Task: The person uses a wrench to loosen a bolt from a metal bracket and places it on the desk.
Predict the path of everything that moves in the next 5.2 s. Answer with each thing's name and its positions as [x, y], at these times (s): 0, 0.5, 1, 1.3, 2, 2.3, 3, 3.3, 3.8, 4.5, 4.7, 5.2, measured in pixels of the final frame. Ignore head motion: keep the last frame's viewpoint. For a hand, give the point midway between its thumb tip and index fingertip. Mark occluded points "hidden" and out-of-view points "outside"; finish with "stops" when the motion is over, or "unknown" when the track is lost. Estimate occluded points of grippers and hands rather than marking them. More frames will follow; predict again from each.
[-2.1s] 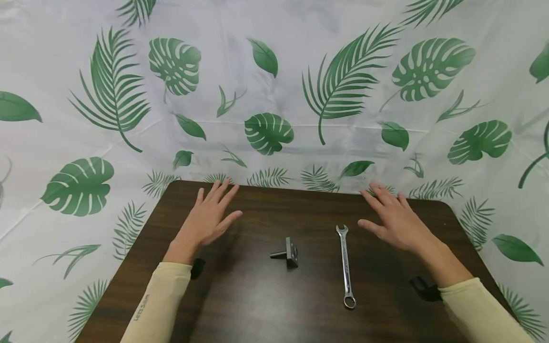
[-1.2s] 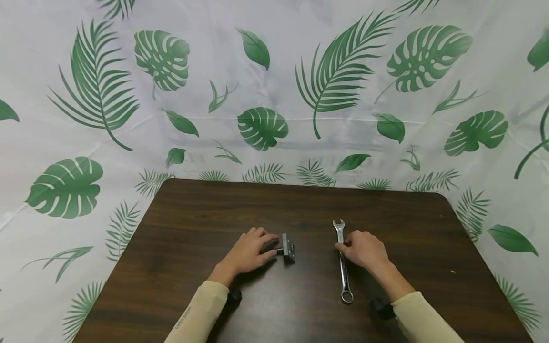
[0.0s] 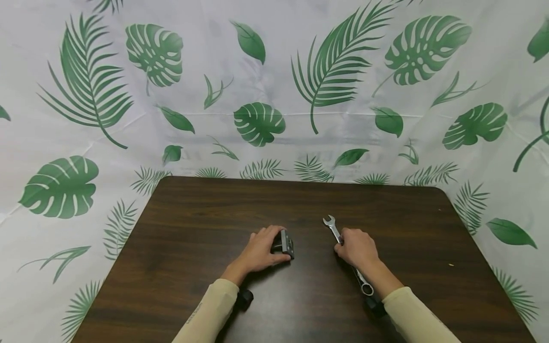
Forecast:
silver combination wrench: [347, 252] [346, 251] [347, 250] [348, 249] [347, 240] [341, 255] [333, 258] [333, 257] [333, 254] [340, 251] [342, 250] [346, 249]
square metal bracket with bolt: [287, 245] [283, 245] [283, 245] [284, 240] [286, 233] [290, 234] [295, 231] [295, 231] [295, 231] [297, 238] [299, 243] [303, 247]
left hand: [291, 243] [287, 242] [287, 242] [289, 241] [287, 233] [292, 234] [300, 230] [302, 230] [300, 232] [301, 239] [302, 244] [305, 248]
right hand: [344, 245] [342, 244] [345, 243] [345, 242] [338, 230] [329, 245] [322, 247] [321, 246] [320, 244] [322, 244] [324, 245] [328, 246]

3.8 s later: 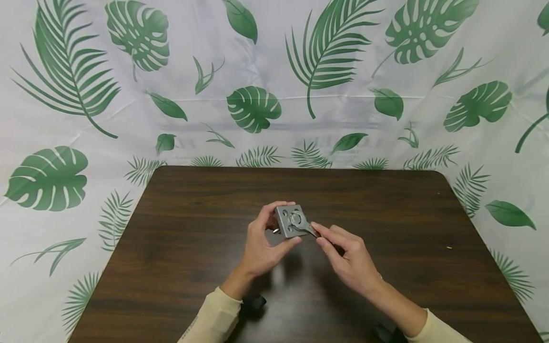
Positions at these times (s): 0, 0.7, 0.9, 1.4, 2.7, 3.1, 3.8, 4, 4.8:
silver combination wrench: [331, 243] [338, 240] [340, 239] [344, 238] [333, 259] [327, 260] [329, 257] [331, 255] [347, 246]
square metal bracket with bolt: [292, 221] [294, 228] [296, 232] [300, 237] [292, 222] [294, 220] [291, 221] [291, 223] [295, 234]
left hand: [297, 221] [298, 228] [300, 233] [302, 238] [297, 222] [300, 221] [296, 221] [296, 223] [300, 234]
right hand: [318, 233] [320, 233] [321, 234] [325, 235] [326, 251] [321, 253] [319, 246] [321, 244] [329, 240]

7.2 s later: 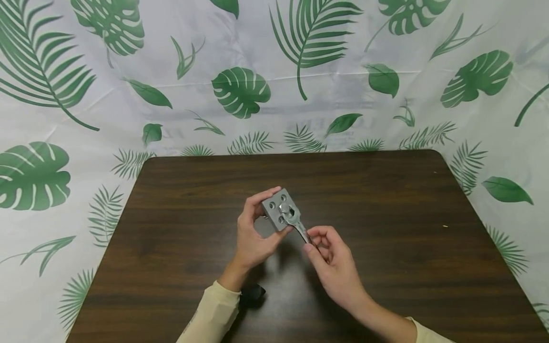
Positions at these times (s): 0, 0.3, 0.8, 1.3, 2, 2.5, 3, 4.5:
silver combination wrench: [315, 252] [322, 249] [333, 243] [345, 233] [348, 225] [341, 243] [330, 252] [340, 239]
square metal bracket with bolt: [281, 210] [282, 213] [285, 218] [290, 228] [290, 231] [286, 222] [284, 216] [288, 221]
left hand: [284, 210] [286, 213] [289, 217] [294, 228] [294, 232] [289, 222] [288, 218] [292, 222]
right hand: [307, 241] [311, 238] [319, 235] [326, 232] [332, 228] [329, 235] [319, 241] [323, 232]

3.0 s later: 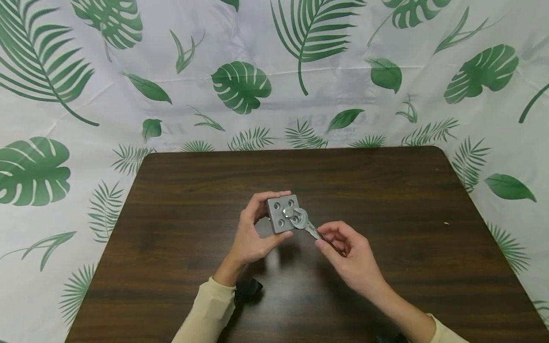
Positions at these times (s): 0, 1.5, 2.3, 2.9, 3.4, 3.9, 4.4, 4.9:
silver combination wrench: [330, 250] [341, 236] [349, 220] [354, 217] [347, 239] [329, 258] [321, 259] [327, 251]
square metal bracket with bolt: [285, 213] [289, 218] [295, 228] [294, 225] [292, 220] stops
left hand: [288, 215] [292, 219] [299, 230] [297, 226] [295, 221] stops
right hand: [320, 238] [323, 229] [332, 224] [337, 219] [335, 232] [322, 247] [313, 245] [317, 239]

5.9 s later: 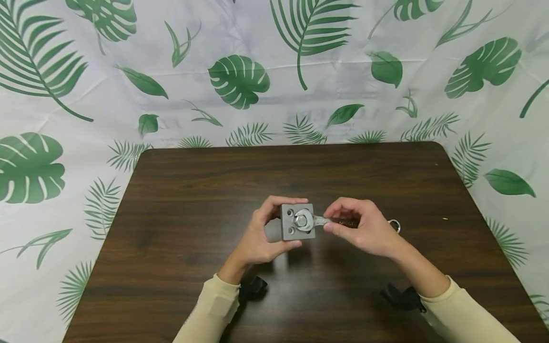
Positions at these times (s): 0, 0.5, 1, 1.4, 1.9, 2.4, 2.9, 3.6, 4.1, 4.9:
silver combination wrench: [346, 224] [347, 212] [348, 209] [357, 214] [340, 254] [325, 256] [319, 258] [304, 263] [298, 265] [301, 254]
square metal bracket with bolt: [298, 221] [302, 224] [303, 226] [300, 224] [294, 214] [294, 211] [292, 204] stops
left hand: [301, 223] [306, 225] [307, 226] [304, 225] [298, 216] [299, 212] [294, 206] [293, 203] stops
right hand: [328, 224] [331, 220] [333, 220] [340, 218] [333, 240] [320, 243] [311, 240] [300, 242] [297, 242] [299, 233]

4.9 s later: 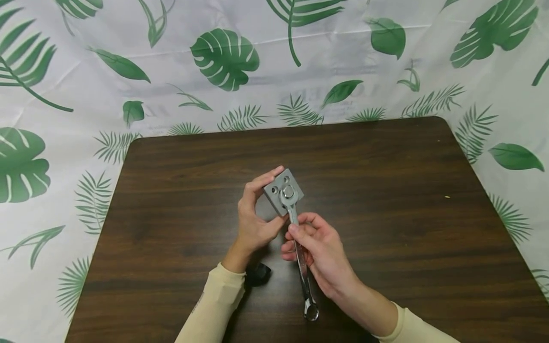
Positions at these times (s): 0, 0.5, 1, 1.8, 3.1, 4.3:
silver combination wrench: [298, 246] [314, 232] [328, 214] [333, 195] [340, 212] [299, 270]
square metal bracket with bolt: [284, 191] [283, 195] [285, 199] [287, 211] [279, 207] [282, 197]
left hand: [283, 193] [285, 196] [288, 202] [291, 213] [283, 208] [282, 198]
right hand: [295, 224] [304, 217] [312, 210] [318, 205] [322, 205] [294, 235]

